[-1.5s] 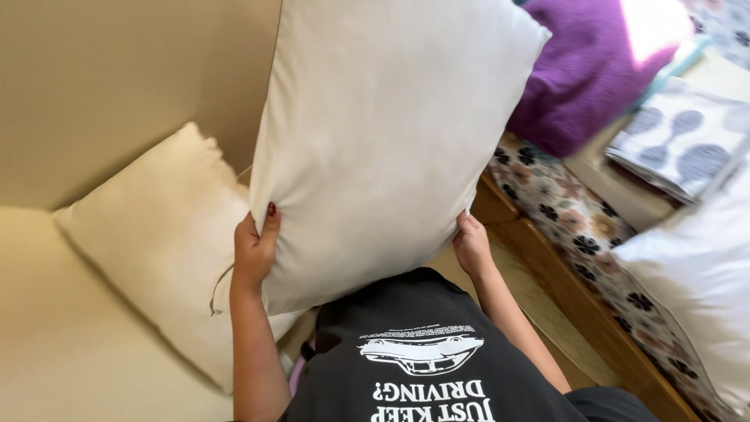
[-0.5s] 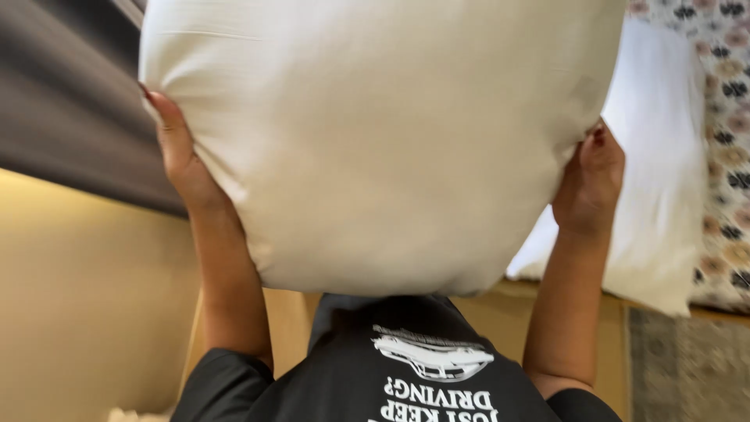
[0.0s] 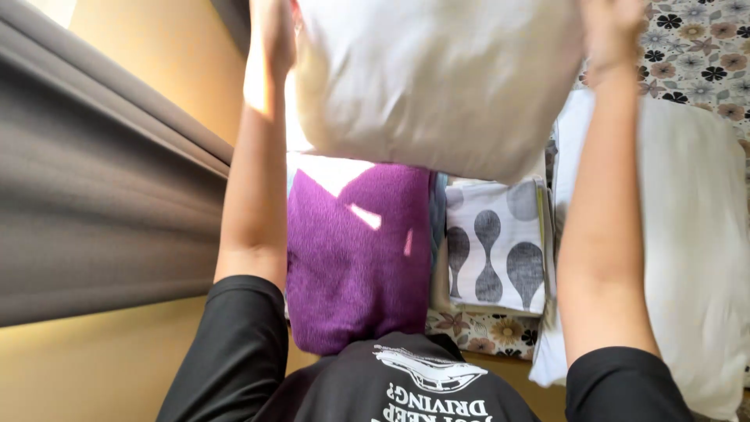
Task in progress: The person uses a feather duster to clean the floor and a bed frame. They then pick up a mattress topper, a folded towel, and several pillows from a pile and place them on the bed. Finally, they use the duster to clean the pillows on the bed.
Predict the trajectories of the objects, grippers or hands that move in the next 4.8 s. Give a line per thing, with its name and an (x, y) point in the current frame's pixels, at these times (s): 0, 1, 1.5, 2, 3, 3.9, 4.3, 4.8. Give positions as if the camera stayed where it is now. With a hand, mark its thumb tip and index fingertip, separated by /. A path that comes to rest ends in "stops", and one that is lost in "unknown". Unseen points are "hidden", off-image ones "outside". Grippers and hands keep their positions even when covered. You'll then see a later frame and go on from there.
white satin pillow: (434, 64) (418, 65) (418, 65) hidden hidden hidden hidden hidden
left hand: (286, 47)/(295, 27) (384, 196)/(371, 173) outside/(278, 401) outside outside outside outside outside

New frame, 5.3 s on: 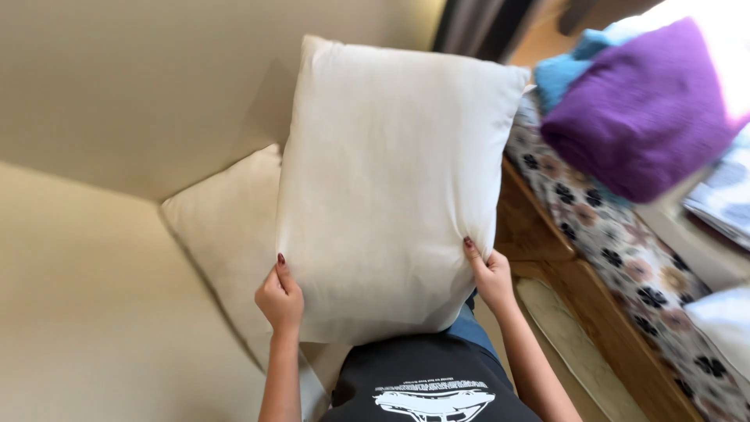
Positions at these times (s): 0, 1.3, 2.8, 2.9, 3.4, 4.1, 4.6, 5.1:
smooth off-white pillow: (393, 188) outside outside stops
wrinkled cream pillow: (229, 240) (229, 240) (229, 240) (229, 240) (229, 240) (229, 240) (276, 237) (293, 244)
left hand: (282, 261)/(291, 277) outside (583, 183)/(592, 159) (554, 206)/(555, 186) (435, 290)/(428, 276) (261, 333)/(261, 326) (256, 303)/(252, 318) (265, 302)/(272, 305)
right hand: (468, 246)/(461, 252) outside (591, 174)/(591, 147) (567, 201)/(562, 178) (468, 290)/(456, 282) (351, 268)/(351, 268) (322, 234)/(324, 235) (303, 230)/(324, 229)

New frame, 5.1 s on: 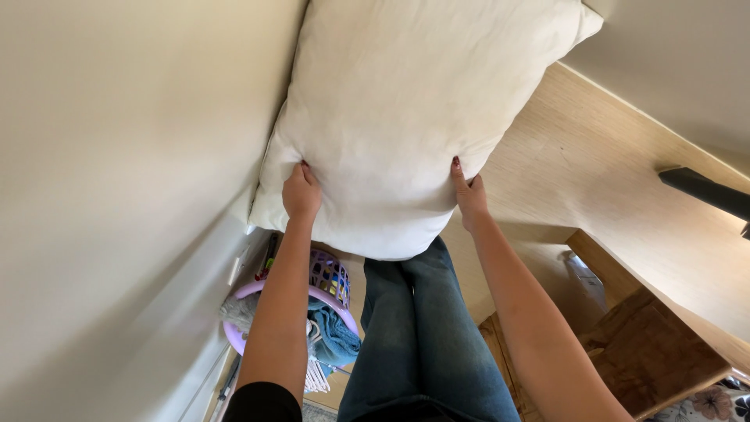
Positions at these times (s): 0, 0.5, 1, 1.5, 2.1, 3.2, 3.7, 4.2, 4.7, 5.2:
wrinkled cream pillow: (410, 105) (410, 111) (440, 175) outside outside outside outside outside stops
left hand: (307, 164)/(310, 170) (318, 108)/(311, 105) (325, 241)/(326, 240) outside outside outside outside outside outside outside
right hand: (456, 161)/(467, 171) (457, 171)/(461, 186) (487, 255)/(484, 263) outside outside outside outside outside outside outside

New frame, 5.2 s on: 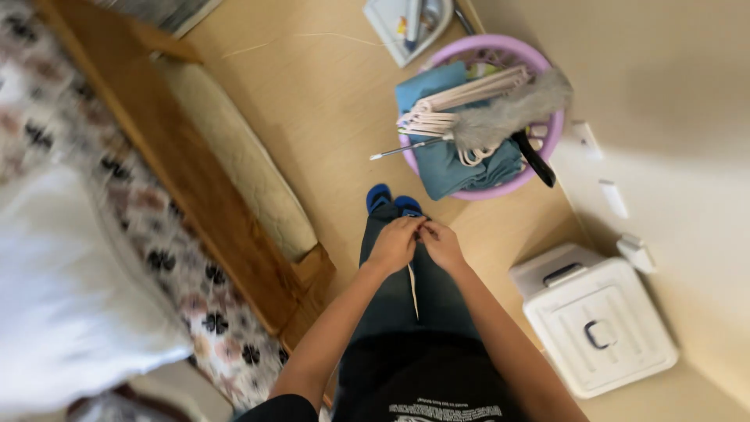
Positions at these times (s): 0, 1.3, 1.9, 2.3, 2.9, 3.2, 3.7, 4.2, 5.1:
large bright white pillow: (70, 299) (70, 299) (70, 299) (70, 299) (70, 299) (39, 292) (39, 279) (85, 250) (92, 263)
gray feather duster: (498, 117) (476, 118) (226, 75) outside (158, 289) outside (141, 254) outside (82, 262)
left hand: (411, 238)/(422, 218) (401, 174)/(395, 178) (286, 266)/(293, 264) (110, 305)/(140, 297) (197, 334)/(212, 328) (147, 344)/(172, 321) (149, 323)/(154, 298) (171, 318)/(179, 300) (136, 332)/(145, 345)
right hand: (420, 229)/(417, 226) (438, 185)/(432, 182) (253, 216)/(255, 224) (10, 244)/(27, 254) (65, 245)/(72, 234) outside outside/(4, 168) outside outside/(15, 168)

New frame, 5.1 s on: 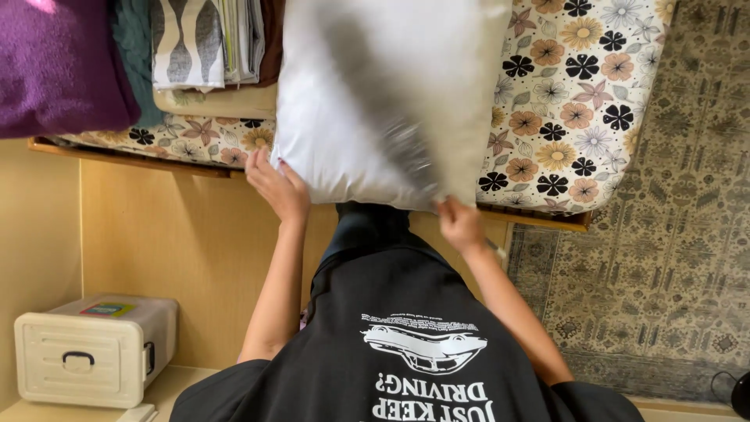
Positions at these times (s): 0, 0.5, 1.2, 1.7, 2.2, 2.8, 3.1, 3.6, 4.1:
large bright white pillow: (387, 82) (398, 27) stops
gray feather duster: (381, 111) (613, 113) (581, 81) (341, 92) outside outside outside outside (365, 33)
left hand: (276, 163)/(260, 152) (316, 137)/(294, 116) (312, 135)/(292, 113) (381, 70)/(349, 40) (387, 57)/(362, 23) (384, 57)/(362, 25) (385, 58)/(362, 25) (382, 55)/(358, 21) (377, 133)/(359, 99)
right hand: (443, 200)/(447, 209) (552, 152)/(528, 165) (531, 121)/(512, 139) (448, 127)/(454, 131) (513, 39)/(503, 59) (565, 1)/(542, 24) (554, 9)/(536, 32) (555, 27)/(536, 45) (460, 69)/(466, 85)

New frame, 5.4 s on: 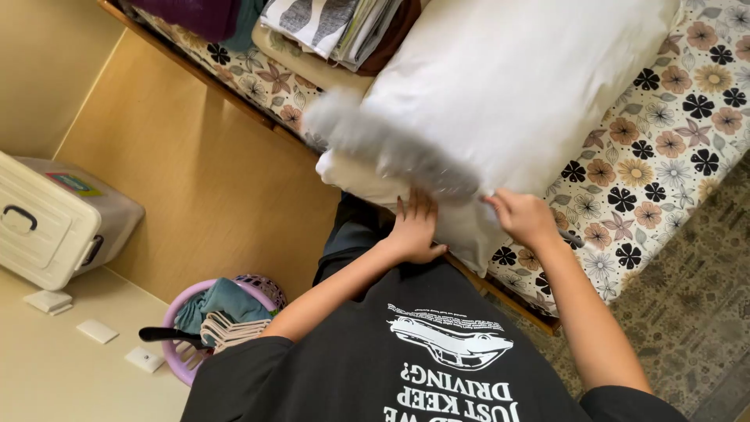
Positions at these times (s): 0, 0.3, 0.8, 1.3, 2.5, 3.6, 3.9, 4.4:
gray feather duster: (398, 152) (474, 119) (602, 272) (565, 239) (687, 88) outside (462, 101) (641, 194)
left hand: (443, 249)/(432, 203) (428, 196)/(434, 190) (445, 141)/(436, 106) (461, 140)/(460, 98) (462, 131)/(465, 89) (465, 131)/(467, 90) (462, 135)/(438, 89) (368, 104)/(338, 95)
right hand: (490, 201)/(492, 208) (487, 216)/(489, 230) (532, 295)/(519, 300) (491, 272)/(483, 277) (610, 164)/(585, 175) (652, 188)/(627, 193) (496, 196)/(496, 211) (574, 246)/(556, 255)

